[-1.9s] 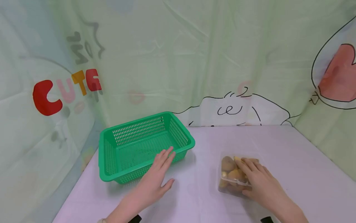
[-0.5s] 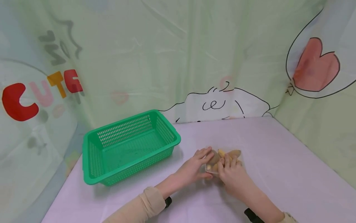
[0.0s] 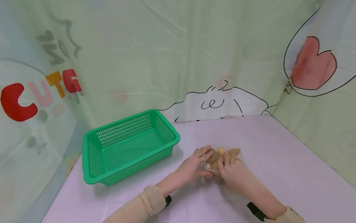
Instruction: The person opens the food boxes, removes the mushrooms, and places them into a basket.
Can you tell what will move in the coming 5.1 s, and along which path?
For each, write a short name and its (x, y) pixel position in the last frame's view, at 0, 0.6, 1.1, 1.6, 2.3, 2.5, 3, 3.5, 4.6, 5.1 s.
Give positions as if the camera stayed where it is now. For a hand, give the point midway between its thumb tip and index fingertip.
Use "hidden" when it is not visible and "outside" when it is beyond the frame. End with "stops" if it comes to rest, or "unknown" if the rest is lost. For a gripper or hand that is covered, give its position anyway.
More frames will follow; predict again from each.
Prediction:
yellow mushroom with brown cap: (212, 157) (212, 157) (212, 157) (212, 157) (212, 157) (212, 157) (212, 155) (212, 154) (211, 149) (197, 136)
left hand: (220, 163) (219, 156) (219, 157) (221, 161) (223, 160) (223, 156) (223, 155) (222, 155) (222, 149) (206, 135)
right hand: (231, 168) (234, 155) (239, 134) (234, 144) (244, 161) stops

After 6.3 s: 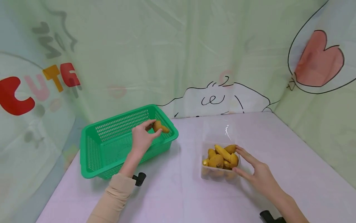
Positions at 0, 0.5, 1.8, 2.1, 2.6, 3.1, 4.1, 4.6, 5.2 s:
yellow mushroom with brown cap: (160, 127) hidden (138, 150) stops
yellow mushroom with round cap: (216, 161) (216, 161) (216, 161) (216, 161) (217, 161) (218, 161) (216, 157) (198, 142) (164, 130)
left hand: (167, 125) (167, 126) (224, 159) (224, 162) (228, 161) (229, 162) (227, 155) (207, 138) (173, 127)

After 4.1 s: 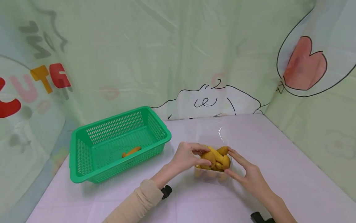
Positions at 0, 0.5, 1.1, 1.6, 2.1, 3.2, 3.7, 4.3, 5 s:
yellow mushroom with round cap: (208, 159) (190, 144) (156, 133) (153, 135) (149, 138) stops
left hand: (219, 157) (199, 140) (166, 129) (163, 131) (163, 131) (219, 141) (224, 145) (224, 154) (220, 154)

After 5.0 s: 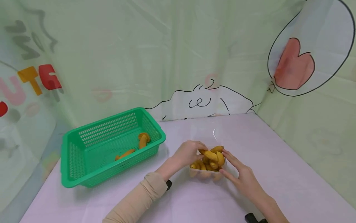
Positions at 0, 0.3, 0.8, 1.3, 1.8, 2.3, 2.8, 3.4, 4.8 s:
yellow mushroom with long stem: (213, 157) (211, 153) (200, 141) (176, 129) (149, 129) (144, 144) stops
left hand: (214, 153) (212, 150) (200, 140) (177, 131) (152, 132) (150, 134) (165, 132) (199, 139) (228, 149)

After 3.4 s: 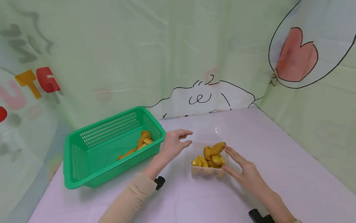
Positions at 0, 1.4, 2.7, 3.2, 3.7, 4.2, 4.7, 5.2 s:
yellow mushroom with thick brownish stem: (215, 150) (218, 149) (208, 150) (175, 135) (136, 131) (133, 146) stops
left hand: (200, 137) (230, 146) (223, 148) (194, 127) (156, 125) (157, 127) (189, 133) (225, 161)

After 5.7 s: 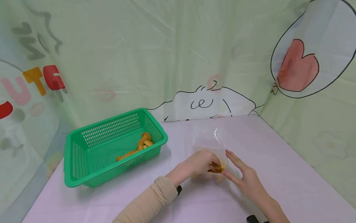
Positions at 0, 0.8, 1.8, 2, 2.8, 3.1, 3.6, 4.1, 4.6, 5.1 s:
yellow mushroom with wide cap: (216, 167) (216, 167) (213, 150) (202, 142) (136, 130) (130, 146) stops
left hand: (227, 169) (225, 162) (216, 146) (203, 138) (141, 126) (144, 127) (169, 131) (205, 159) (206, 160) (206, 162)

